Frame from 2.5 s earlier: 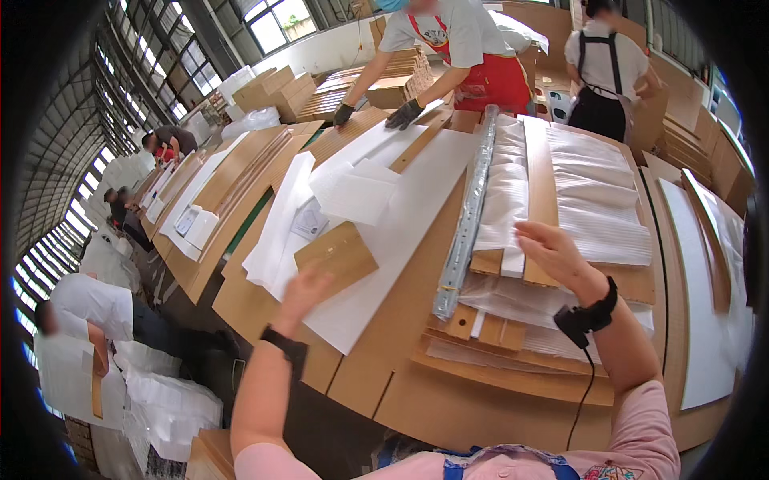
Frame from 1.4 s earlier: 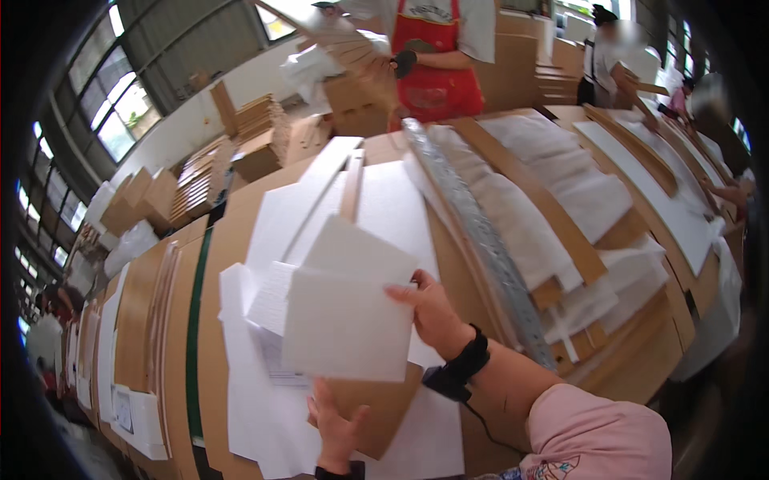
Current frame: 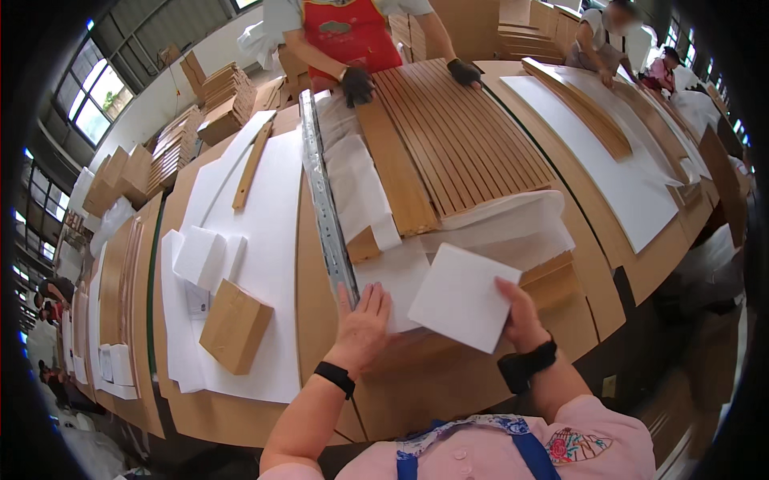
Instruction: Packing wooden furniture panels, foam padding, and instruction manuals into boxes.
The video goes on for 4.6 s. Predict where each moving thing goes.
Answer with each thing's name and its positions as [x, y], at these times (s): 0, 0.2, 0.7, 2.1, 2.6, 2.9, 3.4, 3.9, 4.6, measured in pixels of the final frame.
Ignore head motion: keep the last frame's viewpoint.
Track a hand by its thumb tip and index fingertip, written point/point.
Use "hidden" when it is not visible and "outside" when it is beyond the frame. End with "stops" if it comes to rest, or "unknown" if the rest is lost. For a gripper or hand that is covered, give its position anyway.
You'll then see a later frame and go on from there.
thin white foam square: [464, 296] [447, 278] [402, 282] stops
bagged instruction manual: [198, 302] [198, 302] [198, 302] [198, 302] [198, 302] [198, 302] [198, 302] [221, 273] [220, 267]
left hand: [401, 338]/[387, 298] [389, 333]/[382, 303] [384, 332]/[367, 295] [388, 328]/[376, 295] [378, 326]/[369, 298] [234, 330]/[233, 326] [204, 290]/[187, 285] [234, 285]/[211, 263] [200, 274]/[198, 275]
right hand: [500, 281]/[481, 279] [472, 308]/[470, 275] [395, 320]/[389, 292] [435, 280]/[431, 267] [415, 321]/[396, 299] [352, 355]/[345, 331] [280, 297]/[292, 274] [267, 271]/[280, 254] [259, 317]/[273, 301]

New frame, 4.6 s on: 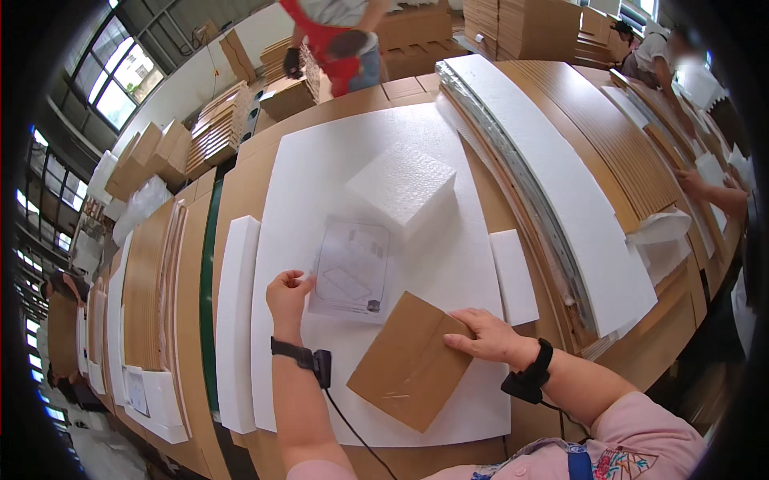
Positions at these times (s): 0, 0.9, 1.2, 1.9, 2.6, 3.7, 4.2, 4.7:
small brown cardboard box: [411, 360] [431, 356] [455, 365] [579, 326] [653, 287] [664, 303] hidden hidden
bagged instruction manual: [351, 269] [361, 332] [410, 343] [694, 275] [679, 266] [674, 255] [668, 260] [668, 260]
thick white foam block: [401, 188] [401, 188] [401, 188] [401, 188] [401, 188] [401, 188] [405, 198] [610, 203]
small rectangular white foam piece: [513, 276] [513, 276] [513, 276] [513, 276] [457, 267] hidden hidden hidden
left hand: [310, 277]/[303, 278] [326, 349]/[316, 348] [370, 354]/[357, 320] [632, 296]/[607, 245] [478, 299]/[458, 303] [611, 241]/[594, 215] [362, 206]/[352, 237] [583, 214]/[562, 183]
right hand: [446, 340]/[449, 316] [458, 330]/[459, 316] [457, 363]/[446, 362] [688, 302]/[675, 290] [675, 292]/[661, 289] [663, 284]/[646, 302] [679, 377]/[675, 380] [709, 349]/[704, 338]

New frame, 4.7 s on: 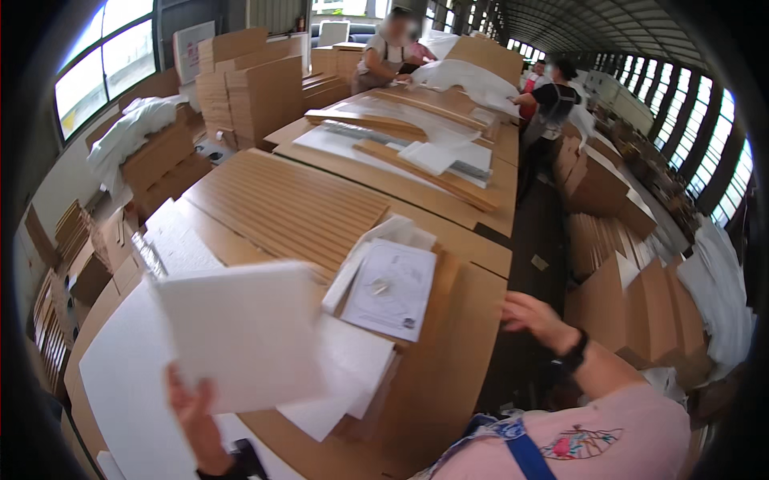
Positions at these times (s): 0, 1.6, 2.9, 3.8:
thick white foam block: [243, 337] [396, 241] stops
right hand: [519, 312]/[508, 303] [477, 251]/[476, 247] [433, 310]/[423, 329] [421, 309]/[411, 342]

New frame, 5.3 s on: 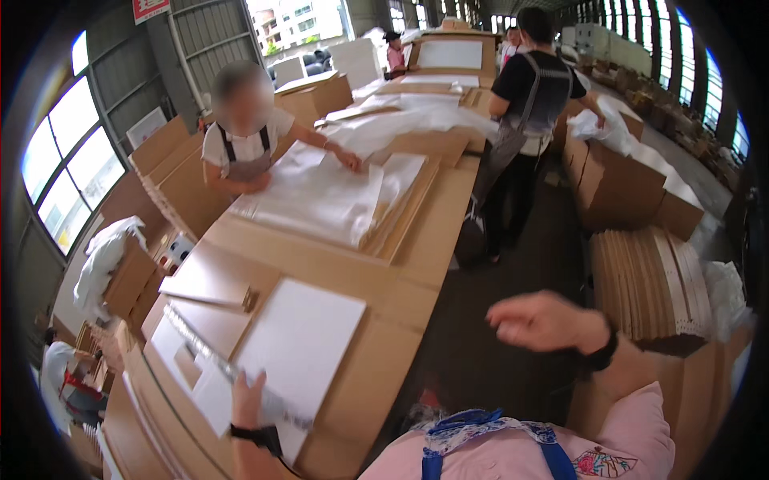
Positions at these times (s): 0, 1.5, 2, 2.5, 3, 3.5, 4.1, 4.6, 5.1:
wrapped metal slide rails: [231, 371] hidden hidden hidden [205, 408] stops
left hand: [263, 374]/[242, 371] [374, 313]/[354, 311] [371, 324]/[350, 324] [370, 330]/[348, 332] [330, 302]/[324, 300] [282, 246]/[284, 237] [259, 164]/[270, 167] unknown
right hand: [506, 330]/[494, 316] [441, 284]/[438, 280] [451, 290]/[449, 286] [450, 289]/[448, 288] [401, 258]/[390, 263] [406, 323]/[394, 340] [457, 356]/[453, 368] [441, 309]/[441, 323] [486, 259]/[487, 268]

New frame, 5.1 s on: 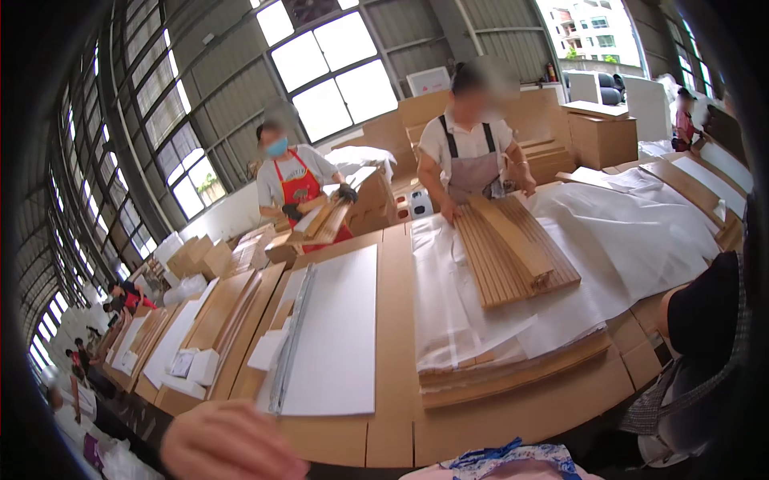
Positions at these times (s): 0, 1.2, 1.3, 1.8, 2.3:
left hand: outside/[282, 471] [277, 339]/[278, 333] [309, 354]/[308, 353] [297, 390]/[278, 384] [312, 397]/[309, 389]
right hand: [574, 444]/[568, 451] [458, 285]/[443, 272] [423, 285]/[411, 278] [371, 427]/[371, 429] [322, 410]/[329, 418]

